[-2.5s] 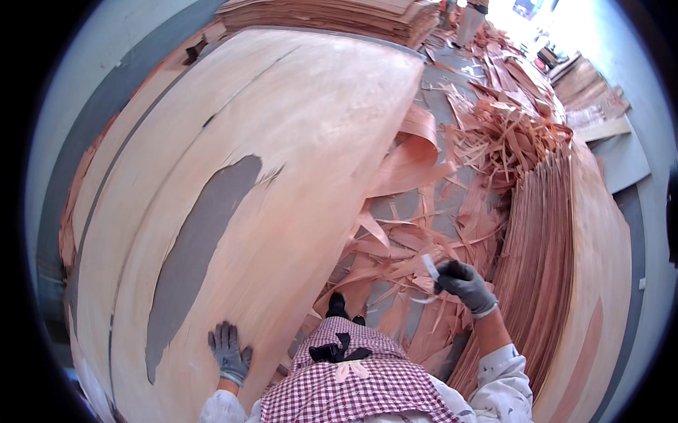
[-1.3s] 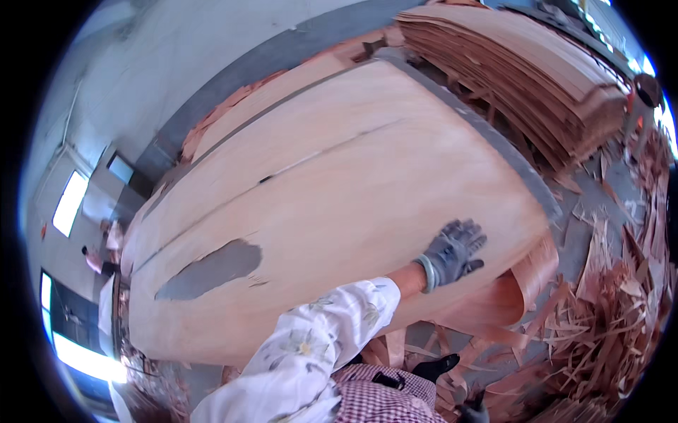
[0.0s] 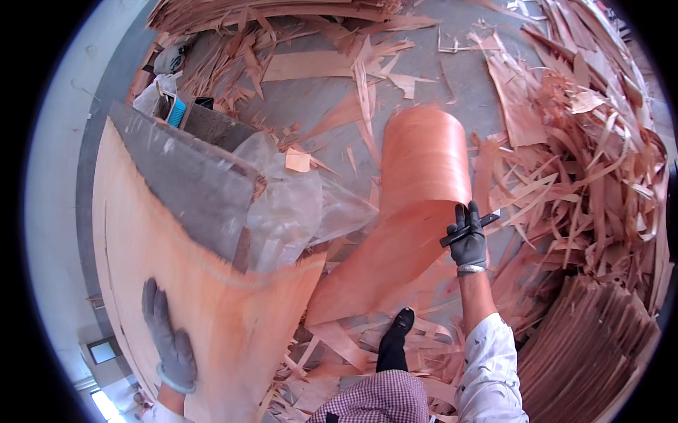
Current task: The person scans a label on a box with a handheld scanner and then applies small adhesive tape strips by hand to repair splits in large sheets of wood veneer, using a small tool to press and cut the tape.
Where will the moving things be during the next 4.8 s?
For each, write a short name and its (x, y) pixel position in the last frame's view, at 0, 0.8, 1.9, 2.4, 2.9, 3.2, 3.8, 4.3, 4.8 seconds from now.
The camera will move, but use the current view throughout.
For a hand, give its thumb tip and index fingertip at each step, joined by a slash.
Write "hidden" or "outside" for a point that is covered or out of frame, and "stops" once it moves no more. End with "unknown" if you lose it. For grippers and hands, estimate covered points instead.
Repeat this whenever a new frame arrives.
reddish veneer sheet: (408, 206) (468, 404) hidden (129, 415) (113, 417) (112, 409) (191, 398) (196, 411) (188, 415)
small black knife: (471, 228) outside outside hidden hidden hidden hidden hidden hidden
left hand: (179, 331)/(159, 292) outside unknown
right hand: (475, 214)/(472, 204) outside outside outside unknown

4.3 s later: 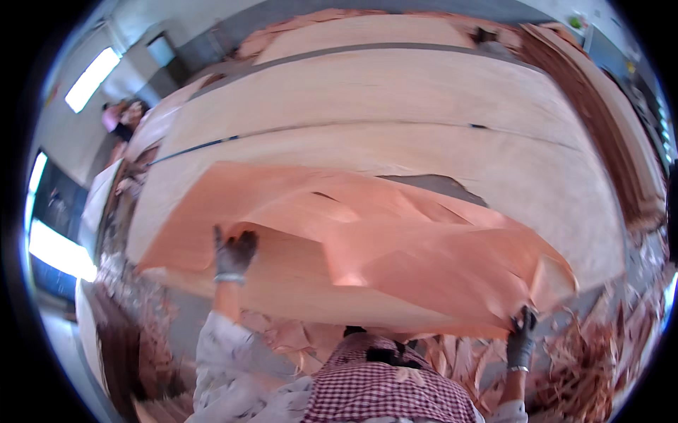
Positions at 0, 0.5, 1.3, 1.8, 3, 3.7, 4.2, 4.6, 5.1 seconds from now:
reddish veneer sheet: (350, 233) (336, 227) (320, 218) (360, 238) (345, 230) (344, 205) (367, 201) (399, 205) (391, 185)
small black knife: hidden hidden (441, 279) (516, 303) hidden (603, 177) (527, 274) (532, 259) (575, 186)
left hand: (216, 226)/(237, 226) (244, 219)/(244, 219) (184, 211)/(188, 207) (316, 260)/(314, 233) (312, 164)/(314, 158) (177, 196)/(182, 194) (180, 217)/(183, 217) (366, 205)/(366, 179) (418, 220)/(415, 194)
right hand: (513, 334)/(515, 312) (589, 281)/(592, 263) (444, 288)/(443, 259) (502, 319)/(524, 288) (474, 342)/(459, 335) (593, 163)/(597, 159) (521, 281)/(531, 261) (530, 263)/(532, 257) (571, 185)/(572, 180)

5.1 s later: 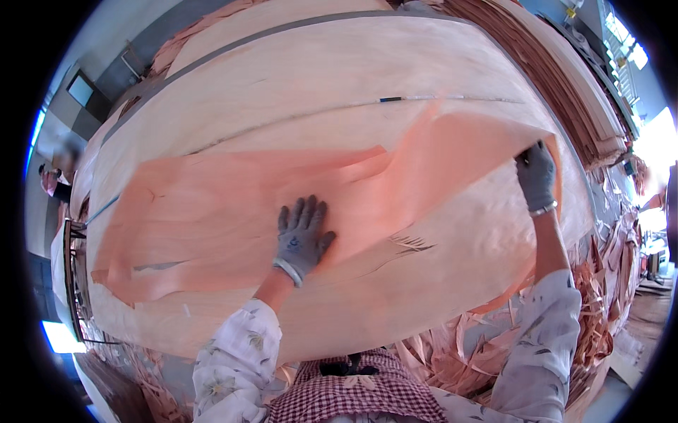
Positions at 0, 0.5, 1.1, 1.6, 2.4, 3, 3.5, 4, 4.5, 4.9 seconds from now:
reddish veneer sheet: (286, 206) (293, 214) (310, 238) (295, 235) (296, 237) (307, 240) (321, 206) (316, 205) (321, 207) (251, 211)
small black knife: (527, 155) (539, 254) (512, 228) (469, 255) (415, 217) (528, 282) (595, 153) (524, 231) (532, 235) (481, 263)
left hand: (332, 235)/(320, 205) (344, 216)/(339, 201) (375, 191)/(369, 180) (395, 211)/(393, 194) (383, 225)/(387, 206) (347, 204)/(359, 185) (348, 141)/(351, 108) (361, 183)/(355, 157) (373, 156)/(371, 137) (359, 164)/(352, 145)
right hand: (520, 155)/(522, 149) (534, 264)/(532, 257) (511, 233)/(508, 226) (475, 263)/(468, 266) (429, 234)/(433, 228) (528, 275)/(549, 258) (591, 168)/(589, 160) (517, 242)/(527, 228) (538, 243)/(539, 242) (573, 273)/(573, 271)

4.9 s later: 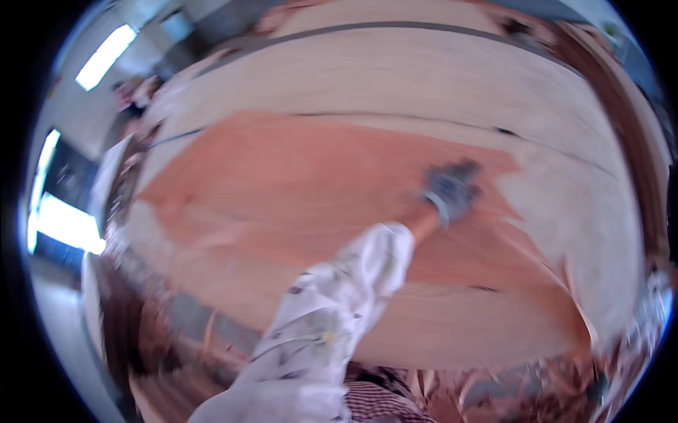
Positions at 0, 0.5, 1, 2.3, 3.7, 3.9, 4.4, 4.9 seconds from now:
reddish veneer sheet: (344, 196) (344, 196) (328, 180) (292, 164) (344, 188) stops
small black knife: (540, 327) (422, 327) (366, 274) (341, 268) (256, 373) (282, 367) (266, 366) (245, 322)
long white tape strip: hidden hidden hidden hidden hidden hidden (243, 363) (230, 301)
left hand: (474, 188)/(472, 166) (207, 246)/(205, 245) (168, 188)/(172, 194) (162, 176)/(172, 172) (182, 197)/(183, 183) (183, 225)/(192, 212) (178, 302)/(185, 310) (199, 297)/(206, 304)
right hand: (600, 372)/(601, 369) (431, 337)/(420, 326) (362, 288)/(367, 267) (340, 284)/(343, 263) (247, 377)/(251, 373) (262, 373)/(270, 372) (250, 365)/(259, 371) (228, 324)/(236, 318)

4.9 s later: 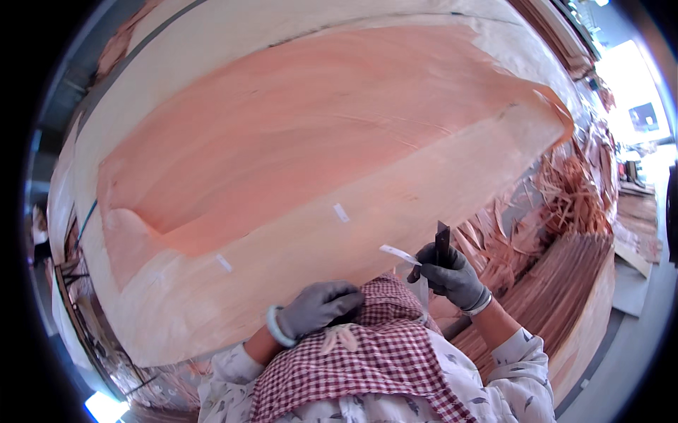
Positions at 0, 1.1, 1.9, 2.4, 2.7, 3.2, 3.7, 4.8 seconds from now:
reddish veneer sheet: (302, 132) (302, 132) (302, 132) (268, 140) (261, 139) (255, 147) (254, 149) (216, 156)
small black knife: (443, 243) (350, 158) (312, 198) (288, 188) (271, 185) (280, 180) (232, 189) (241, 187)
long white tape strip: (399, 254) (319, 169) (294, 208) (273, 201) (255, 198) (265, 191) (219, 203) (238, 204)
left hand: (363, 299)/(365, 301) (296, 171)/(300, 173) (301, 186)/(297, 160) (172, 258)/(168, 257) (184, 255)/(176, 265) (184, 252)/(175, 254) (191, 249)/(180, 254) (237, 230)/(219, 206)
right hand: (429, 270)/(421, 260) (349, 181)/(344, 178) (314, 214)/(319, 214) (294, 203)/(290, 201) (276, 200)/(273, 199) (280, 193)/(282, 189) (235, 206)/(234, 202) (250, 204)/(256, 202)

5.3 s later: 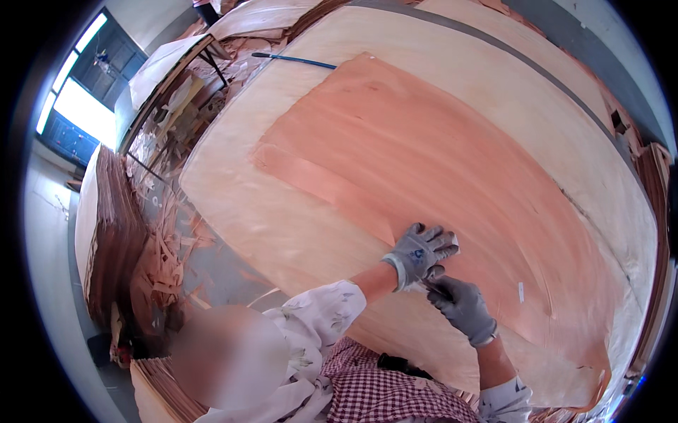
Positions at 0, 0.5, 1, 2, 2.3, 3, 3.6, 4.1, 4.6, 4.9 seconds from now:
small black knife: (433, 287) (426, 228) (398, 220) (383, 209) (382, 202) (360, 196) (322, 152) (328, 151) (345, 153) (437, 220)
long white tape strip: (427, 281) (407, 221) (385, 220) (372, 211) (353, 203) (338, 223) (308, 167) (317, 168) (328, 166) (322, 166)
left hand: (438, 266)/(451, 244) (362, 232)/(360, 213) (359, 222)/(359, 205) (369, 220)/(377, 201) (352, 214)/(355, 204) (327, 211)/(334, 217) (296, 177)/(286, 165) unknown
right hand: (439, 296)/(439, 292) (423, 235)/(421, 234) (397, 234)/(395, 234) (375, 227)/(375, 227) (371, 221)/(370, 221) (361, 217)/(358, 206) (326, 166)/(327, 166) (331, 167)/(331, 168) (354, 164)/(361, 155) (436, 238)/(434, 238)

